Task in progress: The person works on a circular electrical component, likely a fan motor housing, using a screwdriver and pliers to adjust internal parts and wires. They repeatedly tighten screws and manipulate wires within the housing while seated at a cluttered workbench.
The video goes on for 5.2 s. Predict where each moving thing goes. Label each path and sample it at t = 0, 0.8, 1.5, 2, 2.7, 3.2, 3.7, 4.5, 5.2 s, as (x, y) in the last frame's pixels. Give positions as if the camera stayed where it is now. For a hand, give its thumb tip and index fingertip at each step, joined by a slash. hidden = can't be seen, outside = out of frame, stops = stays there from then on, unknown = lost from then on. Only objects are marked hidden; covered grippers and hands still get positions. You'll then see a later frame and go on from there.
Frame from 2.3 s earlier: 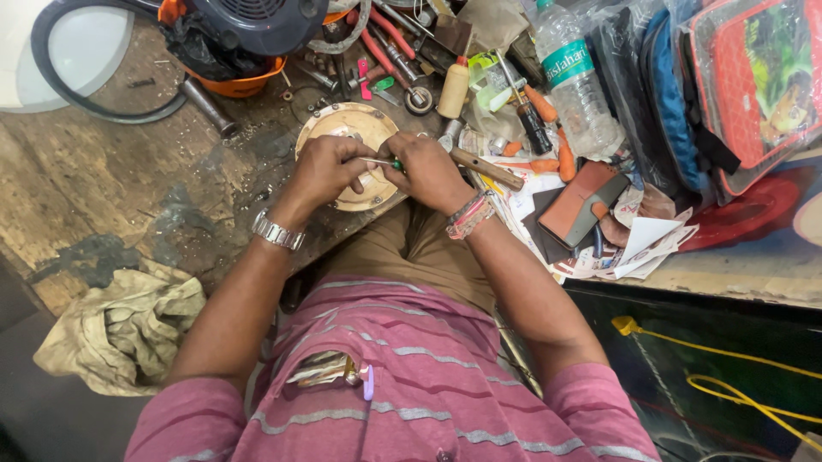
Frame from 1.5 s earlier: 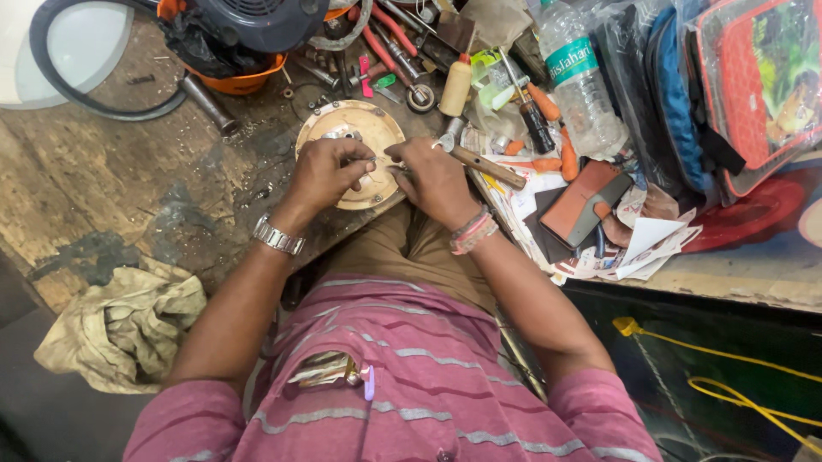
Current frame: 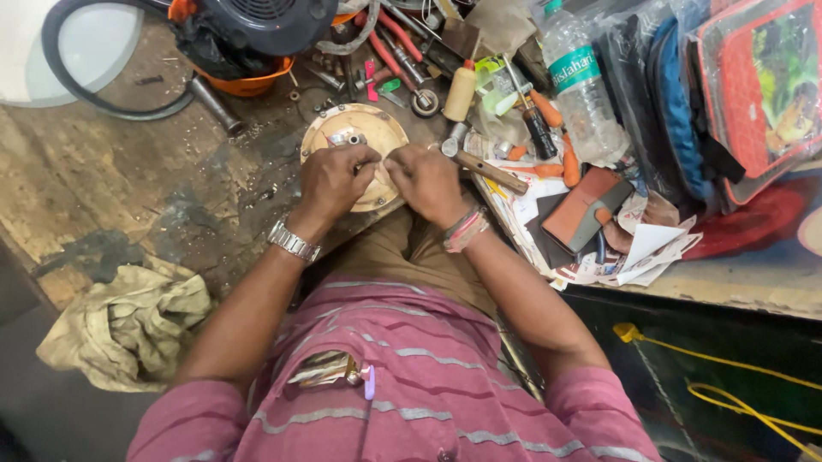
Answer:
green-handled screwdriver: hidden (396, 171) (395, 175) (424, 141) (401, 126) stops
red-handled pliers: (388, 42) (388, 42) (388, 42) (388, 42) (384, 23) (439, 54) (461, 125) (429, 186) (396, 189)
thin piece of wire: hidden hidden hidden (374, 168) (383, 168) (386, 168) (384, 160) (388, 159) hidden
right hand: (390, 166)/(390, 160) (396, 181)/(400, 167) (390, 169)/(393, 171) (405, 146)/(415, 150) (384, 60)/(398, 45) (491, 70)/(480, 76) (455, 167)/(451, 171) (419, 221)/(428, 192) (389, 227)/(395, 219)

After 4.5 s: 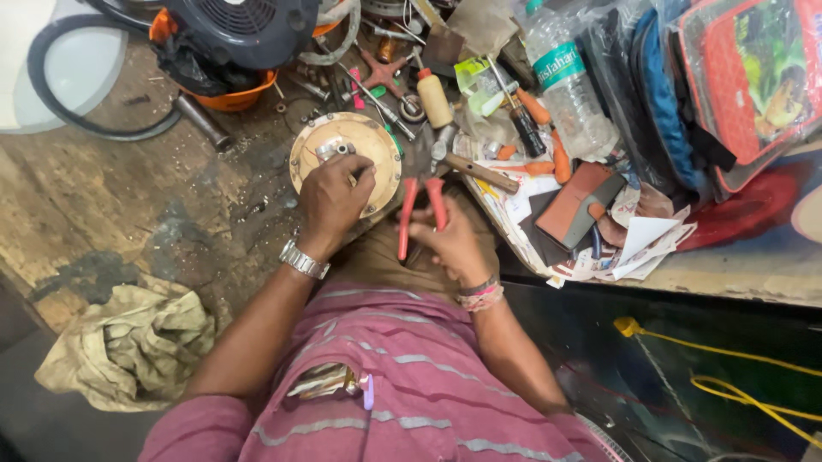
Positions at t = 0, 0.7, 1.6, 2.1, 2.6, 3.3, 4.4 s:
red-handled pliers: (420, 190) (389, 194) (406, 222) (395, 206) (410, 194) (395, 96) (395, 96)
thin piece of wire: (379, 164) hidden (370, 165) (371, 164) (376, 165) (364, 176) (369, 174)
left hand: (372, 168)/(369, 164) (368, 168)/(366, 164) (372, 191)/(371, 188) (376, 183)/(375, 177) (370, 186)/(369, 180) (326, 187)/(315, 170) (356, 179)/(358, 172)
right hand: (413, 225)/(422, 195) (384, 232)/(390, 224) (403, 248)/(394, 229) (390, 242)/(393, 224) (409, 220)/(404, 213) (382, 173)/(376, 158) (377, 170)/(384, 192)

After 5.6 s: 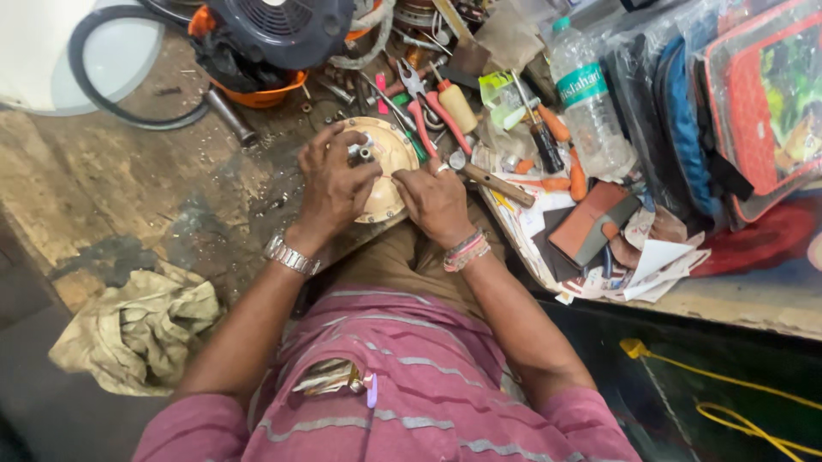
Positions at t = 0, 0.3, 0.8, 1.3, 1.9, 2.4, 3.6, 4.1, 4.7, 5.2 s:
green-handled screwdriver: (412, 140) (412, 140) (412, 140) (412, 140) (412, 140) (412, 140) (412, 140) (420, 143) (419, 179) (421, 181)
left hand: (374, 179)/(377, 174) (375, 179)/(376, 174) (377, 181)/(376, 172) (373, 178)/(371, 167) (374, 180)/(375, 170) (373, 182)/(375, 172) (366, 173)/(358, 176) stops
right hand: (397, 184)/(398, 178) (395, 190)/(396, 174) (392, 181)/(390, 175) (394, 179)/(390, 168) (402, 185)/(395, 167) (393, 184)/(391, 176) (426, 143)/(427, 139) (424, 145)/(436, 138) (420, 183)/(417, 181) (428, 179)/(419, 193)

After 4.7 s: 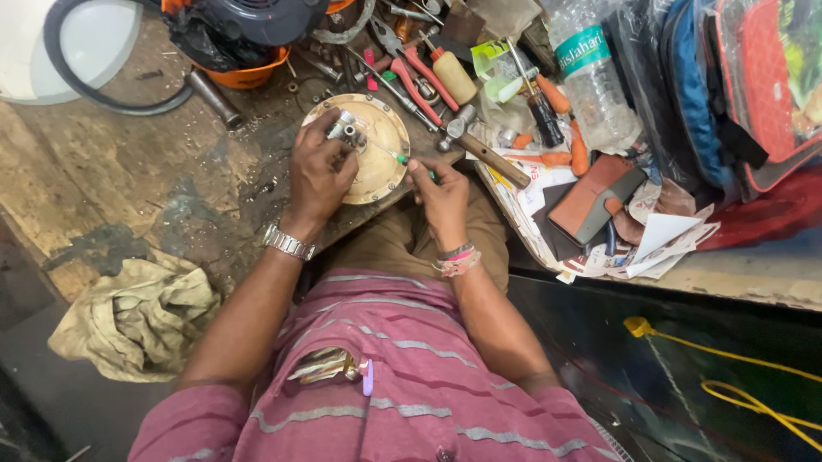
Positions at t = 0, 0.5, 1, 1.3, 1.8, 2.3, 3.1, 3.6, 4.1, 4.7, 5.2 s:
green-handled screwdriver: (402, 158) (405, 161) (401, 161) (400, 160) (400, 160) (401, 159) (399, 157) (401, 157) (391, 159) stops

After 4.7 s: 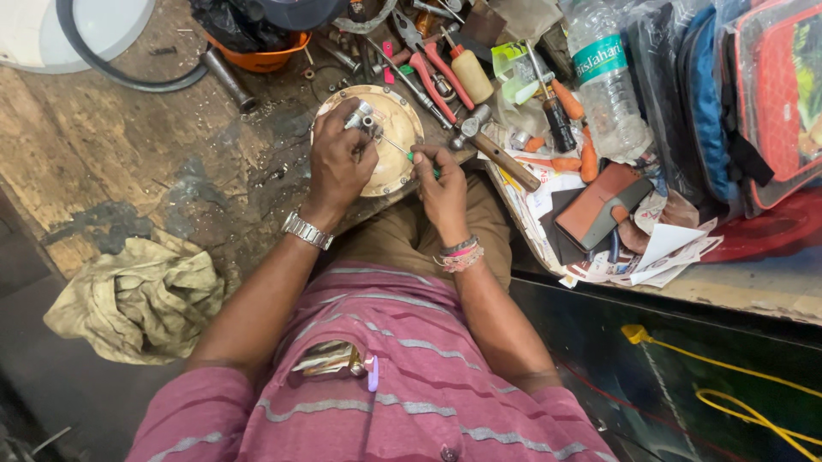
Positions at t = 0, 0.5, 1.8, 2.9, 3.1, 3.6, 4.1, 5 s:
green-handled screwdriver: (410, 155) (410, 155) (386, 174) (421, 223) (424, 222) (418, 212) (411, 167) (405, 164)
right hand: (417, 155)/(412, 152) (415, 155)/(414, 150) (384, 164)/(383, 153) (407, 221)/(405, 209) (409, 220)/(407, 207) (403, 220)/(407, 201) (406, 172)/(408, 157) (402, 167)/(400, 156)

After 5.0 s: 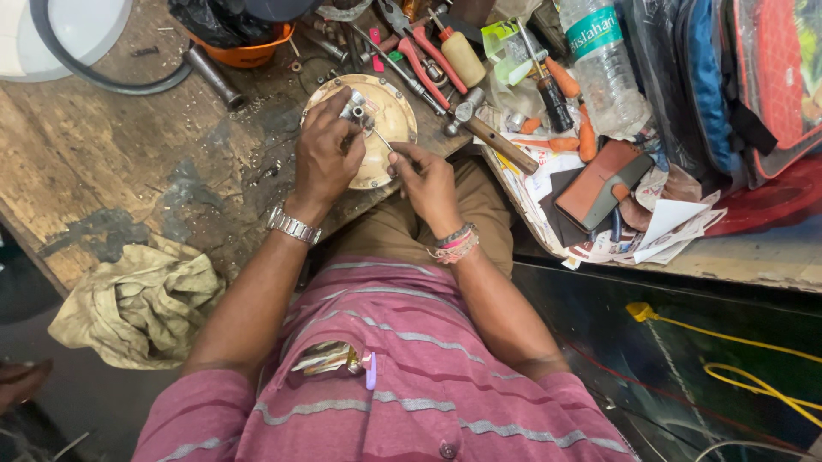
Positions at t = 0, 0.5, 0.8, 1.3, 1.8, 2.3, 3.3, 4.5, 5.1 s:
green-handled screwdriver: (394, 153) (401, 149) (395, 147) (395, 147) (405, 150) (391, 143) (414, 136) (418, 140) (390, 139)
left hand: (359, 135)/(354, 133) (359, 135)/(353, 134) (360, 135)/(353, 136) (362, 137)/(354, 143) (362, 143)/(355, 141) (358, 140)/(350, 141) (353, 138)/(354, 126) (353, 148)/(351, 145) (365, 151)/(364, 146)
right hand: (391, 156)/(389, 145) (397, 154)/(396, 141) (395, 152)/(392, 143) (395, 151)/(394, 143) (396, 153)/(401, 137) (391, 148)/(391, 135) (397, 142)/(396, 126) (402, 137)/(399, 120) (389, 144)/(395, 136)

